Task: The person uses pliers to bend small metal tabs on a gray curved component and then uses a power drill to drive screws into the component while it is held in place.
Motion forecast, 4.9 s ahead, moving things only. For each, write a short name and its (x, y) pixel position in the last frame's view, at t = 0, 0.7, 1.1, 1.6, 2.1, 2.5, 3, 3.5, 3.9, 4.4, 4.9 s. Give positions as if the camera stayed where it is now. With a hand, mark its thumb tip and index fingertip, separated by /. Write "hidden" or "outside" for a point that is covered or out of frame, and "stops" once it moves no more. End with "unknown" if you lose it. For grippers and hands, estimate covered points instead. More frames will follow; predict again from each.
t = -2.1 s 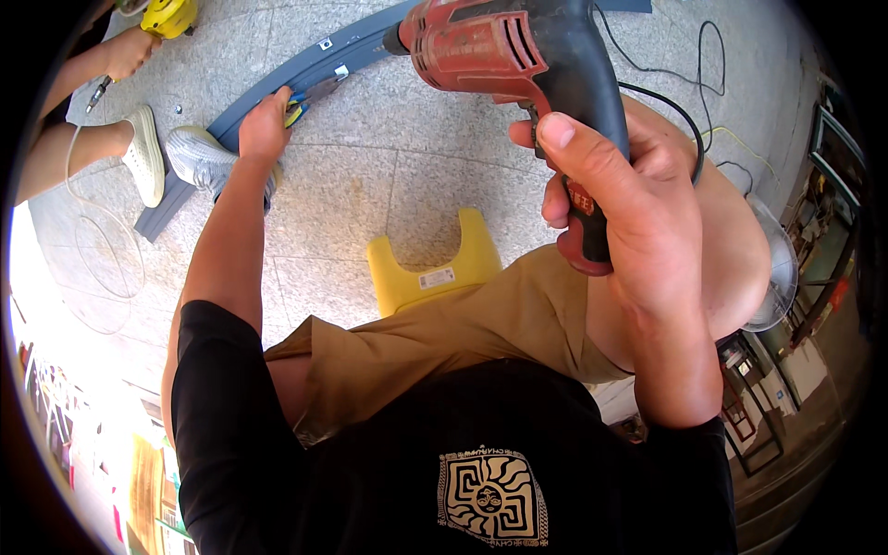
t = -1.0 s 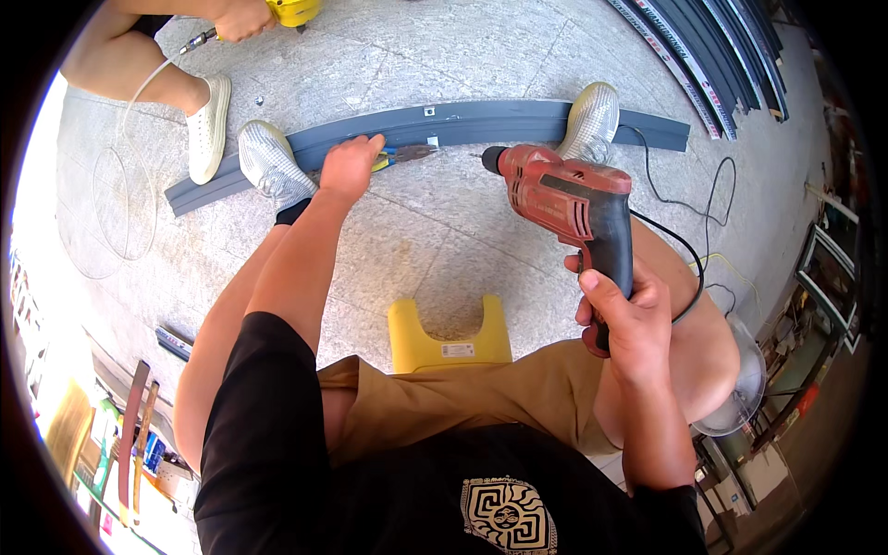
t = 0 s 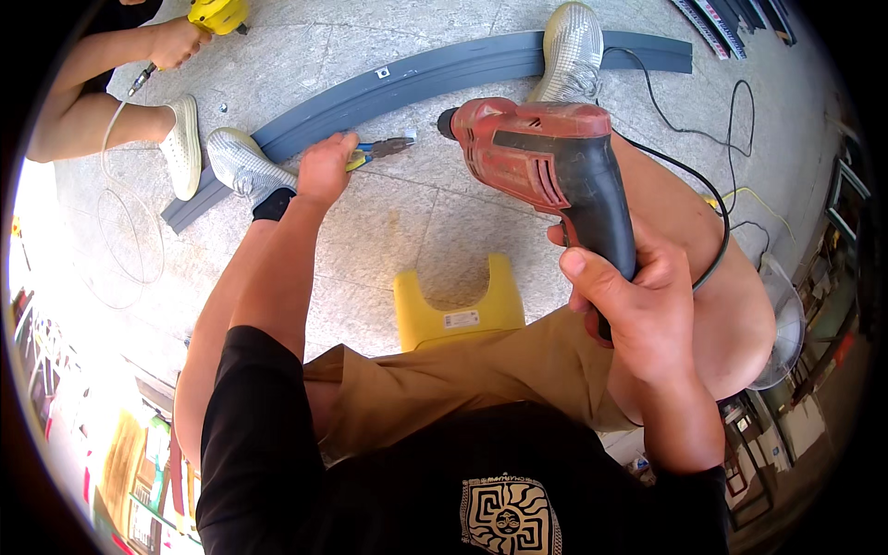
red and black power drill: (544, 164) (532, 160) (528, 164) (516, 163) (512, 161) (509, 166) (512, 173) (516, 171) (571, 145) (570, 143) (557, 139)
pliers with blue and yellow handles: (369, 151) (367, 137) (372, 131) (378, 126) (379, 124) (372, 123) (367, 125) (359, 126) (353, 124) (350, 125) (362, 129)
small square metal tab: (409, 135) (405, 114) (408, 110) (412, 106) (411, 104) (407, 101) (406, 101) (400, 102) (393, 100) (391, 100) (402, 104)
left hand: (348, 159)/(353, 143) (345, 146)/(348, 132) (346, 133)/(353, 124) (352, 127)/(359, 120) (352, 128)/(358, 121) (342, 132)/(350, 121) (337, 136)/(345, 120) (332, 136)/(340, 121) (330, 140)/(336, 116) (330, 139)/(340, 117) (334, 134)/(343, 123)
right hand: (562, 249)/(564, 229) (560, 239)/(560, 227) (563, 238)/(562, 230) (554, 236)/(556, 226) (552, 233)/(556, 214) (539, 242)/(547, 226) (534, 252)/(541, 236) (531, 255)/(542, 252) (577, 219)/(572, 223) (591, 225)/(586, 227) (574, 223)/(577, 213)

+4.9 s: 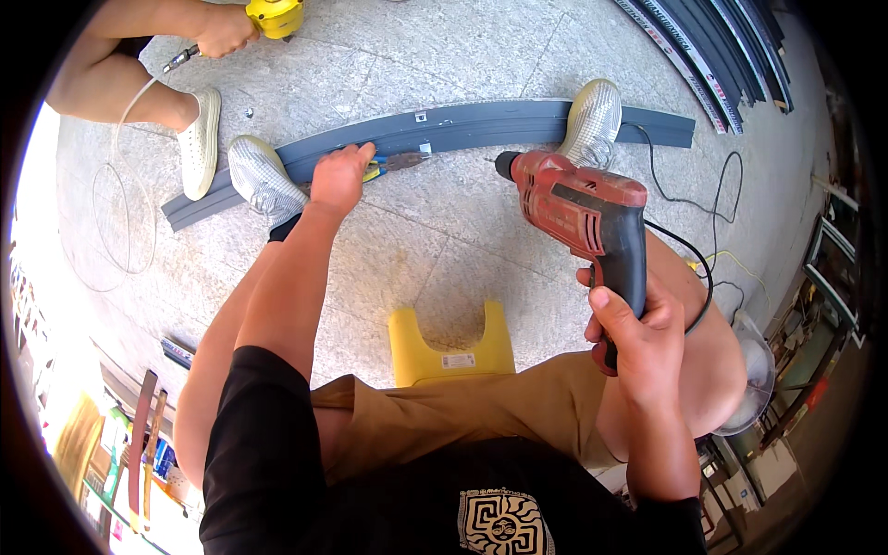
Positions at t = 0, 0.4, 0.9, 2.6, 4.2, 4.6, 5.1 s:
red and black power drill: (586, 215) (573, 222) (599, 235) (492, 189) (429, 233) stops
right hand: (593, 287)/(592, 277) (585, 290)/(584, 280) (599, 292)/(593, 278) (500, 257)/(504, 241) (452, 283)/(462, 223) stops

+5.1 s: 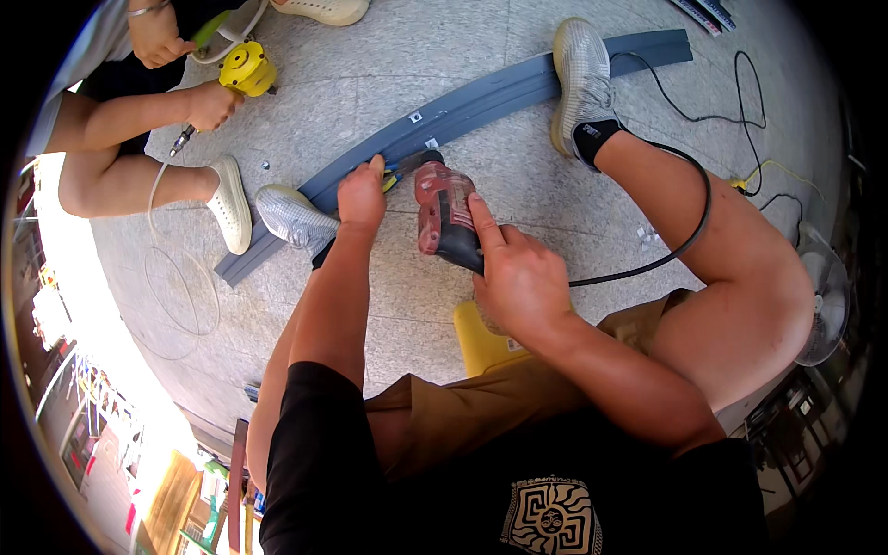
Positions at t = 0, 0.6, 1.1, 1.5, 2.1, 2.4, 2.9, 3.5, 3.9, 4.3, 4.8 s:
red and black power drill: (450, 216) (458, 211) (481, 186) (477, 182) (476, 182) (478, 181) (480, 177) (478, 169) (477, 169) (477, 176) (471, 187)
pliers with blue and yellow handles: (395, 172) (398, 175) (409, 166) (416, 162) (418, 157) (419, 157) (420, 157) (418, 151) (416, 154) (416, 156) (411, 164)
left hand: (373, 181)/(377, 166) (376, 175)/(378, 168) (385, 173)/(387, 165) (391, 167)/(392, 161) (396, 163)/(397, 158) (396, 162)/(397, 155) (394, 166)/(397, 155) (388, 160)/(390, 148) (390, 162)/(393, 151) (390, 163)/(392, 156) (385, 171)/(387, 161)
right hand: (485, 266)/(478, 197) (492, 263)/(491, 187) (513, 227)/(513, 161) (519, 223)/(507, 158) (520, 221)/(501, 159) (522, 219)/(508, 157) (522, 213)/(509, 153) (516, 203)/(507, 149) (516, 201)/(504, 145) (520, 207)/(503, 149) (516, 220)/(502, 160)

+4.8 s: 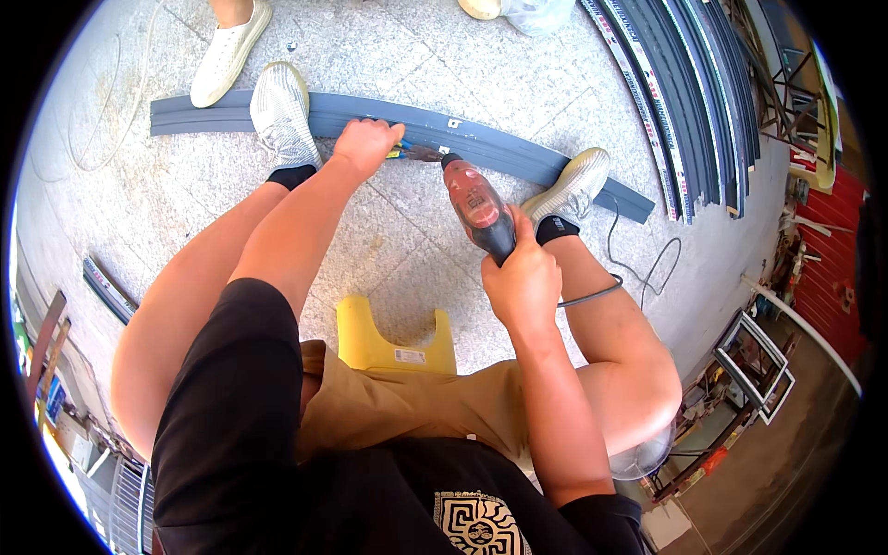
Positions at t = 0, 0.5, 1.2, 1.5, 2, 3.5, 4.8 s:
pliers with blue and yellow handles: (407, 150) (394, 147) (363, 138) (368, 144) (381, 149) (373, 146) (385, 152)
small square metal tab: (444, 150) (437, 147) (411, 140) (418, 142) (428, 148) (421, 146) (430, 150)
left hand: (381, 139)/(390, 132) (370, 136)/(379, 132) (358, 130)/(363, 124) (360, 134)/(369, 125) (364, 137)/(375, 131) (358, 138)/(370, 130) (365, 141)/(375, 134)
right hand: (496, 254)/(516, 206) (493, 251)/(505, 211) (469, 242)/(493, 209) (473, 244)/(495, 210) (481, 248)/(495, 211) (477, 241)/(497, 205) (486, 247)/(496, 205)

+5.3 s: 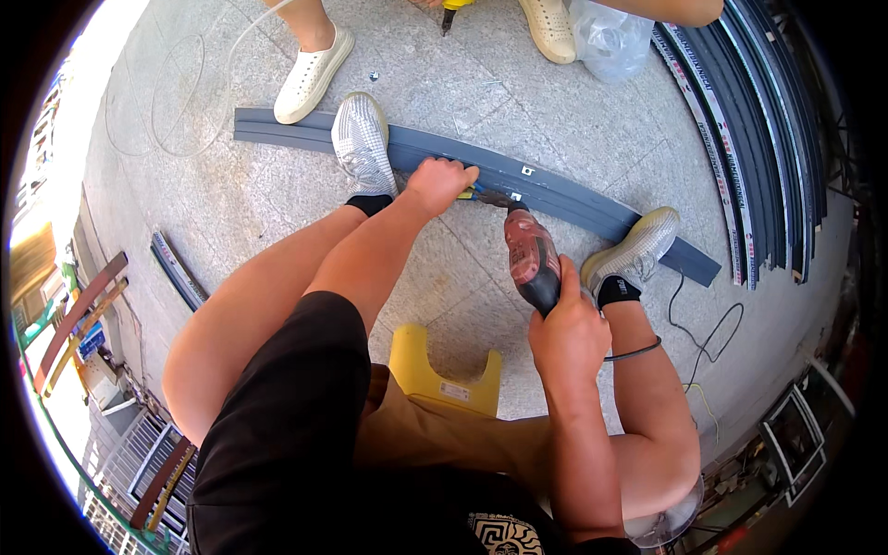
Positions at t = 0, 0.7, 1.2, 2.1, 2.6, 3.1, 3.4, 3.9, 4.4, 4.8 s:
red and black power drill: (533, 258) (539, 258) (538, 257) (541, 256) (540, 255) (538, 247) (549, 263) (704, 352) (747, 345) (745, 353)
pliers with blue and yellow handles: (477, 194) (485, 194) (483, 193) (485, 193) (485, 193) (485, 192) (484, 194) (468, 187) (459, 182) (454, 181)
left hand: (455, 180)/(462, 175) (462, 180)/(467, 175) (462, 181)/(466, 176) (461, 180)/(466, 175) (461, 180)/(467, 174) (461, 181)/(467, 176) (462, 181)/(469, 176) (449, 174)/(458, 170) (433, 174)/(446, 167) (430, 172)/(445, 166)
right hand: (545, 311)/(565, 256) (553, 312)/(574, 257) (555, 311)/(573, 258) (558, 308)/(574, 256) (558, 308)/(575, 254) (556, 296)/(569, 245) (574, 315)/(590, 256) (704, 413)/(730, 370) (738, 381)/(733, 377) (738, 381)/(731, 378)

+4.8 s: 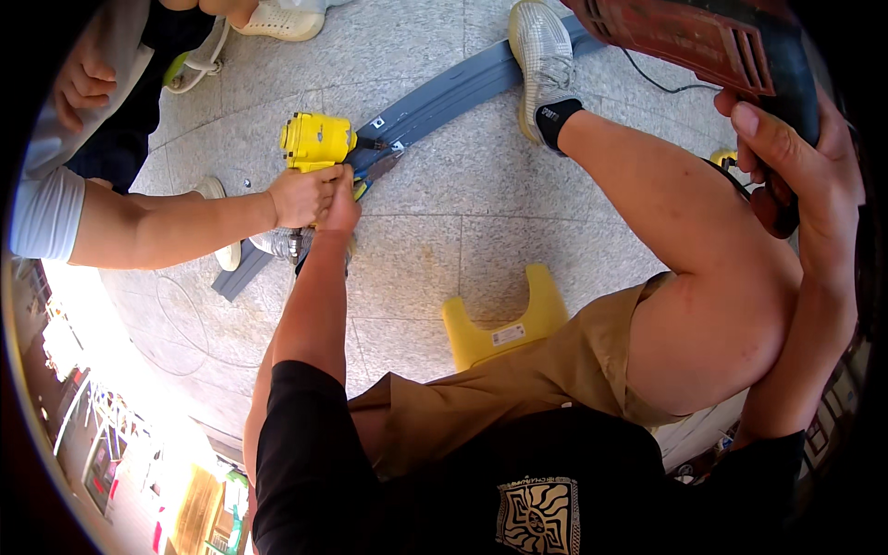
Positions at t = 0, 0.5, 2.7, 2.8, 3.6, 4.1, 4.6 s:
red and black power drill: (715, 49) (700, 46) (720, 48) (714, 34) (700, 16) (803, 82) (720, 228)
pliers with blue and yellow handles: (368, 178) hidden (437, 259) (436, 256) (450, 246) (464, 241) (455, 260)
left hand: (347, 191)/(348, 177) (359, 192)/(368, 176) (442, 261)/(425, 268) (445, 261)/(428, 269) (455, 253)/(439, 259) (471, 250)/(453, 253) (462, 261)/(441, 275)
right hand: (742, 98)/(741, 101) (722, 122)/(733, 98) (725, 95)/(714, 55) (721, 94)/(708, 53) (712, 55)/(714, 57) (804, 120)/(803, 114) (726, 248)/(716, 241)

